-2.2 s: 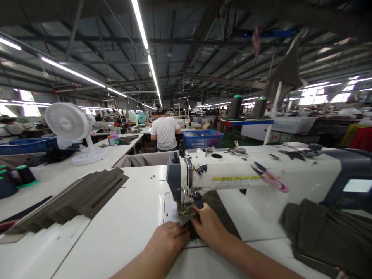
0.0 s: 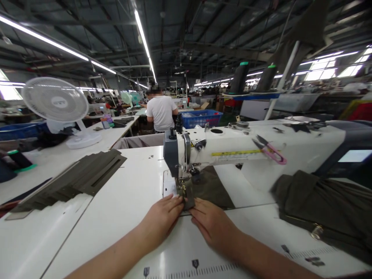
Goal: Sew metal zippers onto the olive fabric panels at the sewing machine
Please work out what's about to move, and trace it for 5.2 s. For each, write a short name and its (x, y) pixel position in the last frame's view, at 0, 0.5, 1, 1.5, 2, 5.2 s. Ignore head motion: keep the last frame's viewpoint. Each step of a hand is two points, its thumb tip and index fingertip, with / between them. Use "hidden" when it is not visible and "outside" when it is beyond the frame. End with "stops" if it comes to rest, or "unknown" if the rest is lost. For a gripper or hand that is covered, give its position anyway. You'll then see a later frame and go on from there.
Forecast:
olive fabric panel with metal zipper: (205, 188) (206, 185) (206, 180) (205, 179) (206, 178) (218, 215)
left hand: (180, 213)/(187, 207) (181, 201)/(186, 202) (179, 196)/(184, 193) (178, 191)/(181, 193) (177, 188)/(180, 192) (180, 196)/(183, 192)
right hand: (194, 217)/(184, 212) (192, 209)/(188, 209) (192, 195)/(186, 189) (189, 189)/(184, 191) (189, 188)/(184, 189) (205, 175)/(207, 178)

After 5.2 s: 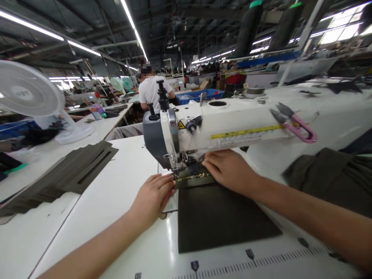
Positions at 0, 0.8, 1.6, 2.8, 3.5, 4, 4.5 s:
olive fabric panel with metal zipper: (220, 211) (218, 200) (217, 196) (208, 198) (186, 236) (209, 213) (213, 207)
left hand: (174, 191)/(178, 186) (174, 190)/(178, 189) (176, 187)/(177, 186) (172, 187)/(174, 189) (182, 206)/(187, 210) (171, 183)/(175, 183) (170, 221)/(175, 225)
right hand: (203, 165)/(206, 167) (184, 193)/(179, 181) (184, 191)/(180, 181) (203, 180)/(195, 172) (196, 220)/(206, 236) (245, 225)/(225, 214) (211, 176)/(207, 175)

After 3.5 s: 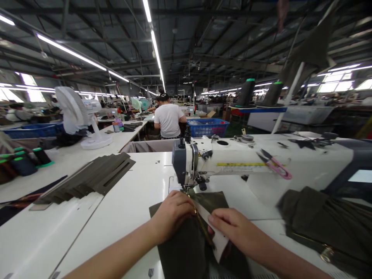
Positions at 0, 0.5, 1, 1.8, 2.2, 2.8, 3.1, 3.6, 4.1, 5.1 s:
olive fabric panel with metal zipper: (196, 236) (216, 217) (217, 220) (219, 231) (209, 233) (209, 238) (210, 237) (212, 238) (211, 224) (211, 218)
left hand: (193, 213)/(197, 217) (186, 194)/(189, 195) (184, 223)/(187, 228) (186, 220)/(189, 218) (182, 209)/(187, 204) (184, 210)/(192, 206) (184, 209)/(193, 205) (186, 208)/(191, 204) (186, 211)/(191, 208) (182, 223)/(191, 219)
right hand: (205, 222)/(212, 238) (238, 219)/(226, 214) (217, 196)/(213, 194) (218, 185)/(217, 189) (197, 207)/(190, 199) (193, 211)/(189, 198) (193, 210)/(189, 198) (193, 209)/(190, 204) (195, 217)/(186, 204) (199, 250)/(186, 233)

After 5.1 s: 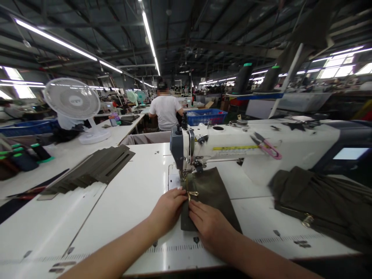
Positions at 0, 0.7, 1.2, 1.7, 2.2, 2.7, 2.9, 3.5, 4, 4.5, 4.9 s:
olive fabric panel with metal zipper: (207, 198) (205, 187) (204, 183) (201, 189) (201, 189) (205, 182) (205, 179) (205, 181) (206, 177) stops
left hand: (181, 203)/(189, 200) (182, 194)/(190, 191) (181, 192)/(188, 189) (179, 194)/(187, 189) (179, 195)/(187, 188) (181, 192)/(188, 187) (180, 191)/(188, 187) (184, 195)/(187, 194) (183, 186)/(186, 188) (182, 189)/(186, 190) (183, 184)/(186, 186)
right hand: (196, 224)/(185, 212) (198, 209)/(184, 202) (191, 193)/(189, 191) (190, 178)/(194, 179) (191, 179)/(191, 179) (191, 194)/(185, 184) (189, 201)/(186, 184) (194, 196)/(186, 192) (192, 187)/(185, 184) (193, 189)/(186, 183) (191, 182)/(186, 182)

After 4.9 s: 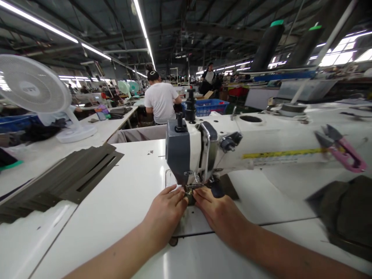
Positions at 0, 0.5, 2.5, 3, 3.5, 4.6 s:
olive fabric panel with metal zipper: (221, 188) (222, 187) (243, 228) (232, 209) (241, 228) (231, 223)
left hand: (187, 205)/(191, 205) (187, 202)/(190, 204) outside/(239, 267) (255, 275)/(268, 249) (203, 233)/(208, 227) (184, 203)/(189, 204)

